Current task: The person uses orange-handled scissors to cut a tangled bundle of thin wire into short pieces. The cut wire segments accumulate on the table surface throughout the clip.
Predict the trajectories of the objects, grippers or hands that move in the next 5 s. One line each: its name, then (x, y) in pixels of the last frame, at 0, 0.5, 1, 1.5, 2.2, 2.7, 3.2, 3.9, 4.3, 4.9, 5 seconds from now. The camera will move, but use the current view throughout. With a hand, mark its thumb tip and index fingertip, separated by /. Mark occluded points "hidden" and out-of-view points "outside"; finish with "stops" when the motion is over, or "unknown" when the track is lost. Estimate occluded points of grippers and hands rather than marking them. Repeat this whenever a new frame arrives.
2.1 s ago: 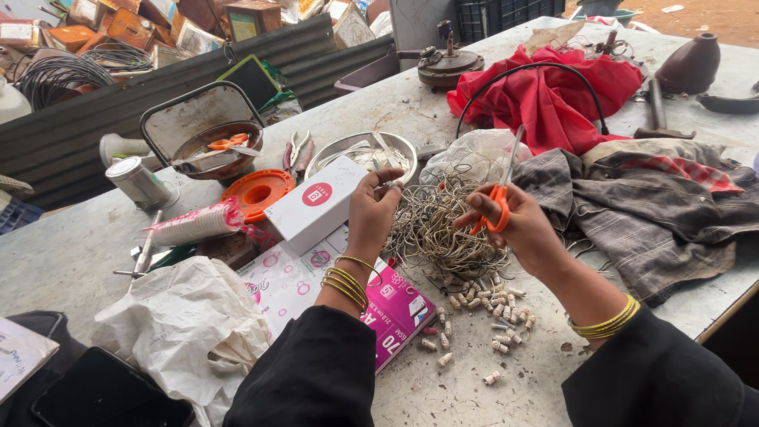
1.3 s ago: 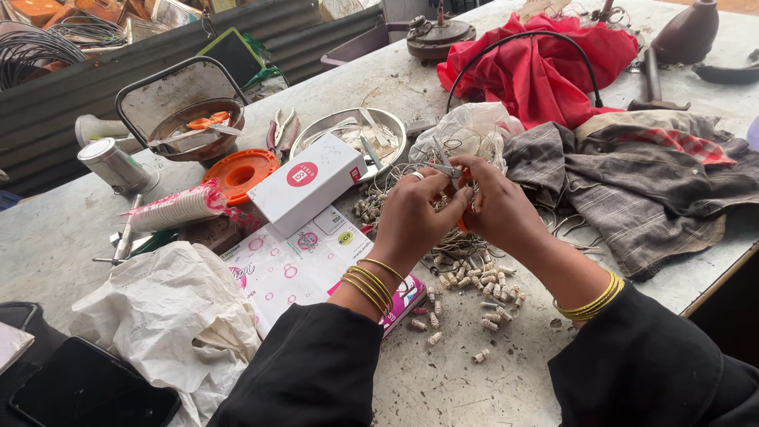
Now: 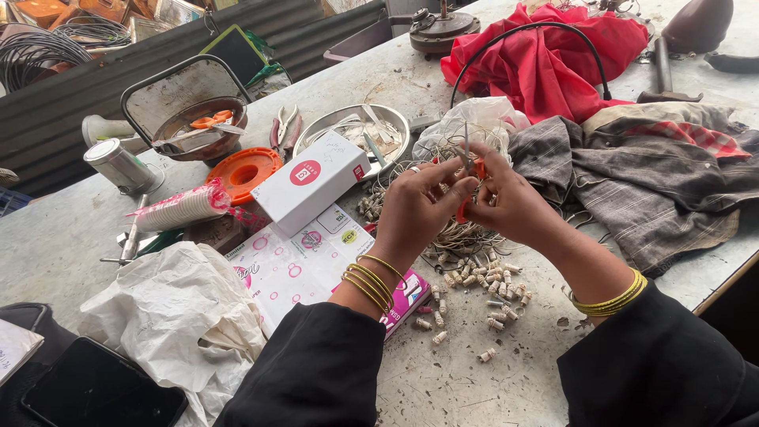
orange-handled scissors: (467, 173) (595, 87) (461, 174) (489, 154) (552, 103) (440, 198) (430, 211) (440, 198) (435, 194) (482, 160) (475, 164)
left hand: (467, 183)/(459, 163) (442, 193)/(444, 178) (449, 200)/(440, 193) (431, 190)/(437, 181) (442, 203)/(441, 188) (418, 166)/(416, 165) (398, 155)/(399, 147) (422, 162)/(427, 154) (418, 159)/(422, 155) (405, 168)/(406, 166) (401, 170)/(402, 166)
right hand: (460, 209)/(465, 145) (614, 97)/(569, 85) (462, 193)/(447, 172) (489, 161)/(468, 155) (573, 112)/(524, 105) (450, 207)/(422, 212) (438, 214)/(412, 229) (457, 188)/(415, 209) (445, 198)/(421, 207) (485, 161)/(460, 165) (477, 166)/(454, 171)

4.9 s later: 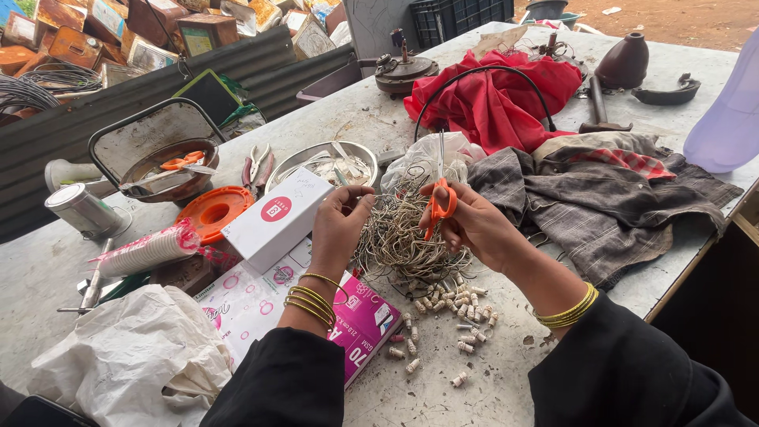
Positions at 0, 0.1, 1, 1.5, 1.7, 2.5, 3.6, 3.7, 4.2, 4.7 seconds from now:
orange-handled scissors: (441, 187) (435, 191) (509, 147) (358, 368) (356, 366) (351, 379) (417, 207) (413, 208) (413, 205) (466, 170)
tangled bundle of thin wire: (404, 235) (404, 235) (404, 235) (404, 235) (404, 235) (396, 218) (389, 236) stops
left hand: (371, 198)/(373, 196) (368, 200)/(369, 197) (445, 242)/(447, 232) (421, 228)/(418, 201) (422, 222)/(433, 204) (448, 244)/(448, 232) (388, 214)/(394, 209) (396, 220)/(394, 211) (385, 202)/(381, 205) (380, 201)/(390, 192)
right hand: (443, 188)/(422, 193) (436, 193)/(417, 199) (496, 181)/(479, 144) (395, 392)/(355, 346) (395, 391)/(355, 341) (380, 411)/(347, 357) (410, 227)/(402, 205) (406, 232)/(398, 207) (404, 229)/(403, 204) (460, 171)/(454, 171)

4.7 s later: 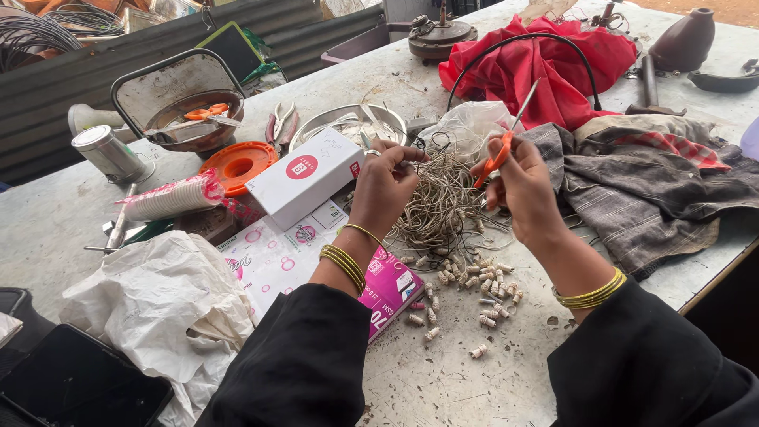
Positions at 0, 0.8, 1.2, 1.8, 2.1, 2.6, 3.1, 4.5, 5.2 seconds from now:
orange-handled scissors: (505, 142) (473, 155) (447, 185) (438, 209) (436, 230) (436, 214) (447, 196) (445, 192) (456, 178)
thin dark wire strand: hidden (437, 152) (428, 156) (432, 148) (429, 151) (430, 149) (438, 148) (439, 146) (450, 241)
left hand: (412, 167)/(424, 158) (413, 149)/(418, 143) (409, 146)/(410, 144) (408, 146)/(405, 153) (401, 142)/(399, 150) (401, 142)/(400, 150) (432, 156)/(426, 160) (425, 156)/(426, 154) (436, 163)/(396, 104)
right hand: (500, 142)/(491, 142) (463, 171)/(462, 155) (454, 193)/(433, 197) (438, 236)/(423, 218) (430, 261)/(414, 222) (446, 212)/(420, 235) (460, 187)/(427, 218) (444, 196)/(430, 203) (444, 196)/(444, 189)

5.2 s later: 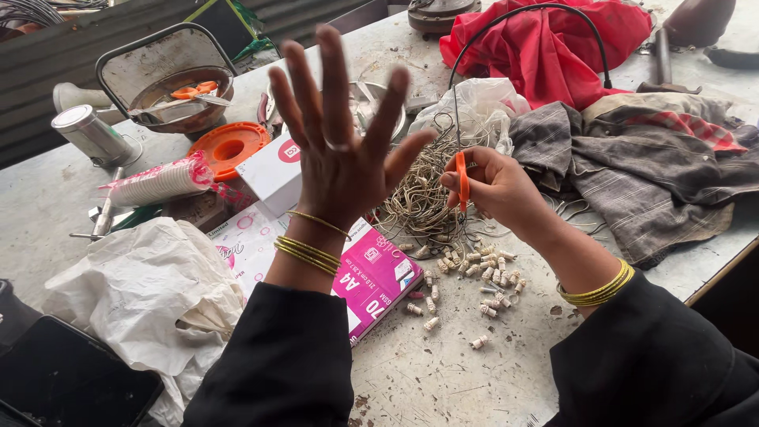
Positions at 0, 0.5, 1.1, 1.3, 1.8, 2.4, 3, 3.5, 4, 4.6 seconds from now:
orange-handled scissors: (460, 160) (497, 122) (507, 126) (485, 147) (535, 121) (478, 152) (474, 156) (469, 162) (466, 162) (463, 158)
thin dark wire strand: (442, 123) (442, 123) (442, 123) (442, 123) (442, 123) (442, 123) (442, 123) (450, 224) (441, 213) (446, 186)
left hand: (441, 143)/(396, 74) (456, 127)/(450, 85) (447, 215)/(453, 186) (443, 197)/(446, 180) (436, 192)/(446, 171) (400, 162)/(425, 131) (409, 188)/(412, 187) (436, 222)/(444, 204) (422, 194)/(422, 197) (423, 141)/(421, 125)
right hand: (447, 180)/(446, 172) (494, 137)/(478, 131) (502, 145)/(479, 136) (490, 155)/(461, 141) (515, 155)/(501, 115) (467, 174)/(462, 156) (472, 173)/(462, 157) (460, 180)/(453, 165) (461, 186)/(459, 162) (453, 192)/(461, 158)

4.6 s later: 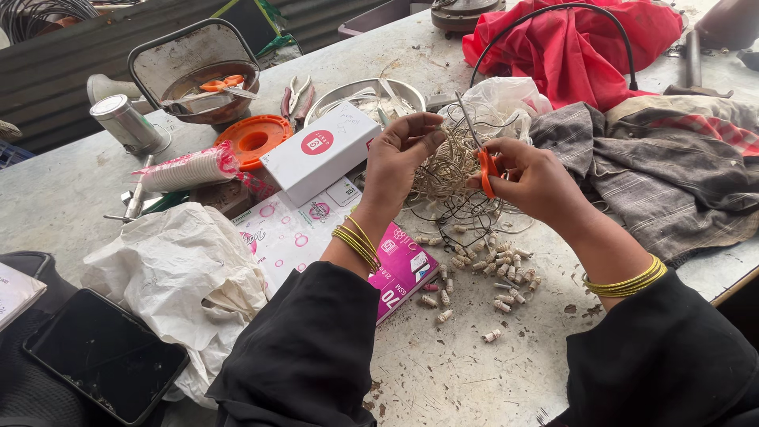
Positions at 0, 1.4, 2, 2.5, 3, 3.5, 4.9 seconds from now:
orange-handled scissors: (482, 154) (465, 174) (511, 144) (499, 143) (513, 137) (519, 134) (474, 174)
thin dark wire strand: (465, 178) (454, 150) (461, 150) (466, 148) (472, 150) (472, 145) (463, 127)
left hand: (443, 136)/(442, 120) (445, 142)/(445, 127) (427, 128)/(430, 116) (454, 140)/(462, 133) (462, 149)/(464, 142) (446, 141)/(449, 132) (461, 143)/(459, 135)
right hand: (470, 187)/(479, 154) (462, 199)/(472, 172) (476, 176)/(502, 137) (477, 170)/(483, 154) (489, 159)/(498, 141) (490, 155)/(508, 135) (481, 169)/(453, 194)

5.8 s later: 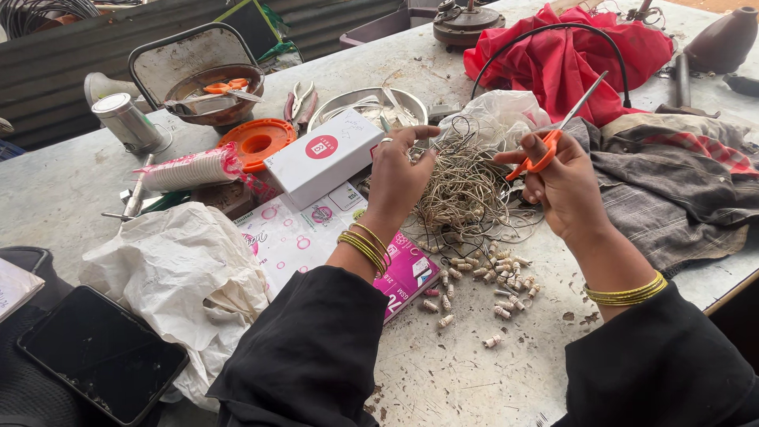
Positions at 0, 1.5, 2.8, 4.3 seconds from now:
orange-handled scissors: (551, 138) (480, 177) (479, 178) (474, 178)
left hand: (435, 150)/(438, 132) (452, 157)/(459, 142) (449, 157)/(458, 138) (452, 154)/(459, 134)
right hand: (533, 136)/(528, 139) (458, 211)/(482, 171) (459, 214)/(496, 159) (453, 202)/(482, 193)

